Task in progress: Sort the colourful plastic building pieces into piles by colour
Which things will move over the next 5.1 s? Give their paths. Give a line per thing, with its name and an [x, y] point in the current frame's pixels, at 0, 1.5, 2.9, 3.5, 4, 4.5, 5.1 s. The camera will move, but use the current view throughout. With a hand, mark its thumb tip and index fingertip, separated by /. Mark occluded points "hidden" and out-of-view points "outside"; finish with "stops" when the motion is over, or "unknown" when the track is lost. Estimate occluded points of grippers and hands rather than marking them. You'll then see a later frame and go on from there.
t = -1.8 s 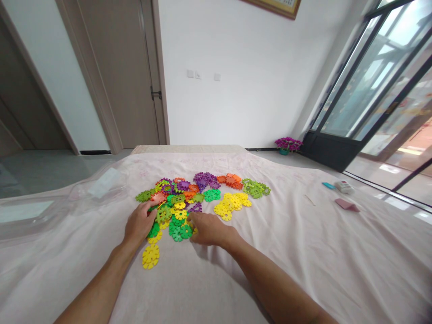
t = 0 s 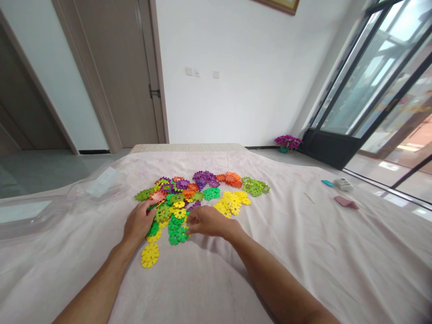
small yellow flower piece: [187, 231] [187, 231] [187, 231] [187, 231] [185, 229] [213, 201] hidden
green flower piece: [174, 238] [174, 238] [181, 223] hidden hidden hidden hidden
right hand: [188, 233]/[189, 225] [202, 206]/[196, 206] [182, 221]/[185, 226] [202, 204]/[198, 204] [184, 238]/[188, 225] [215, 195]/[214, 198] [179, 230]/[176, 231]

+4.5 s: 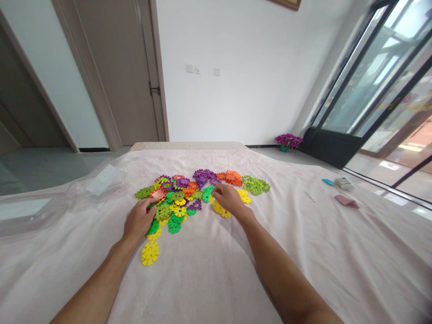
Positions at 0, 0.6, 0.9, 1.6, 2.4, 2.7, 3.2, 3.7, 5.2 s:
large yellow flower piece: [150, 253] [150, 253] [147, 254] [166, 238] hidden hidden hidden hidden hidden
right hand: [216, 193]/[214, 196] [179, 228]/[176, 229] [148, 286]/[141, 258] [172, 237]/[167, 236] [223, 188]/[217, 189] [195, 205]/[192, 204] [175, 222]/[177, 202] [183, 215]/[178, 207] [215, 188]/[214, 187]

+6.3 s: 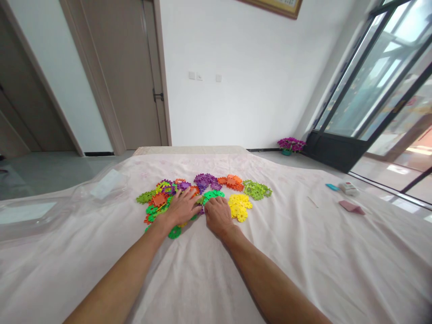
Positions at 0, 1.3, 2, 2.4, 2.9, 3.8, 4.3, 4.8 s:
small green flower piece: hidden [191, 215] [207, 197] hidden hidden hidden hidden hidden
purple flower piece: [196, 209] [196, 209] [196, 209] [183, 211] [188, 207] hidden hidden hidden
small yellow flower piece: [181, 221] [181, 221] [181, 221] [181, 221] [181, 221] [179, 221] [177, 218] [207, 199]
left hand: [200, 208]/[201, 197] [133, 205]/[134, 199] [133, 211]/[134, 205] stops
right hand: [207, 210]/[207, 211] [191, 218]/[194, 212] [213, 196]/[212, 198] [190, 215]/[187, 206] [192, 208]/[190, 209] [185, 220]/[180, 213] [181, 222]/[179, 219] [212, 195]/[209, 192]

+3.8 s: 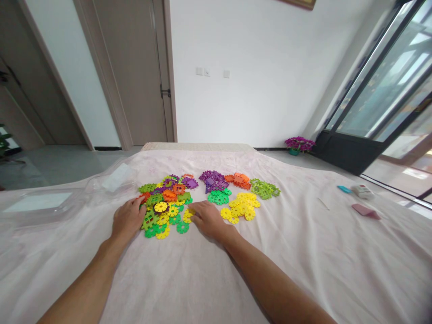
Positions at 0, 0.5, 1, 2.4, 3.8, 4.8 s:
small yellow flower piece: [188, 217] [186, 214] [215, 197] hidden [213, 202] [213, 202]
green flower piece: [182, 228] [182, 228] [182, 228] [182, 228] [177, 220] [211, 193]
right hand: [193, 216]/[188, 209] [189, 217]/[187, 215] [219, 193]/[216, 189] [205, 199]/[202, 199] [184, 224]/[183, 225] [213, 201]/[214, 197]

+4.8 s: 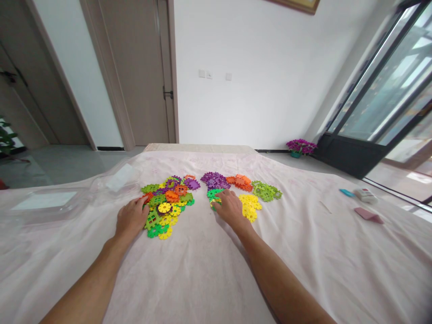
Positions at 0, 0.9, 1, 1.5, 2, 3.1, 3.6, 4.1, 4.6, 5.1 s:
small yellow flower piece: [214, 203] [214, 203] [214, 203] [215, 204] [229, 193] hidden hidden hidden hidden hidden
yellow flower piece: [164, 207] [164, 207] [164, 207] [164, 207] [164, 207] [164, 207] [164, 207] [180, 209] [187, 214] [188, 214]
olive green lattice piece: [153, 219] [153, 219] [153, 219] [153, 219] [153, 219] [153, 219] [153, 220] [158, 225] [162, 231] [162, 231]
left hand: [145, 204]/[147, 197] [145, 204]/[147, 197] [145, 204]/[147, 198] [145, 204]/[147, 198] [146, 204]/[147, 198] [145, 204]/[147, 198] [150, 204]/[149, 195] [167, 205]/[166, 198] [156, 200]/[160, 197] [160, 204]/[164, 201]
right hand: [215, 202]/[215, 199] [219, 200]/[217, 194] [217, 203]/[218, 197] [216, 208]/[217, 200] [233, 194]/[230, 195] [236, 211]/[235, 204] [200, 217]/[196, 211] [197, 217]/[194, 207] [188, 219]/[185, 214] [189, 218]/[186, 210]

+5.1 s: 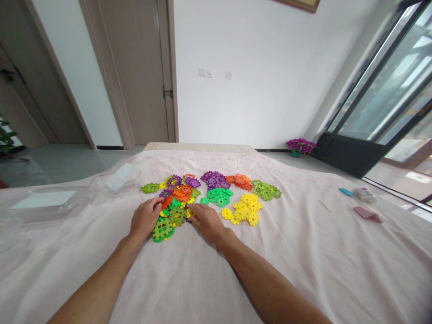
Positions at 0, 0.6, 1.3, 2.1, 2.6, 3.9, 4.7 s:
yellow flower piece: [188, 213] [191, 212] [238, 207] hidden hidden hidden hidden
dark purple ring piece: hidden [190, 216] [190, 216] [191, 209] [196, 206] hidden hidden
yellow flower piece: hidden hidden [187, 213] [187, 213] [187, 213] [186, 210] [208, 199]
right hand: [189, 217]/[186, 209] [194, 213]/[190, 210] [241, 200]/[240, 203] [192, 218]/[192, 207] [200, 208]/[202, 214] [188, 213]/[191, 212] [212, 199]/[212, 202]

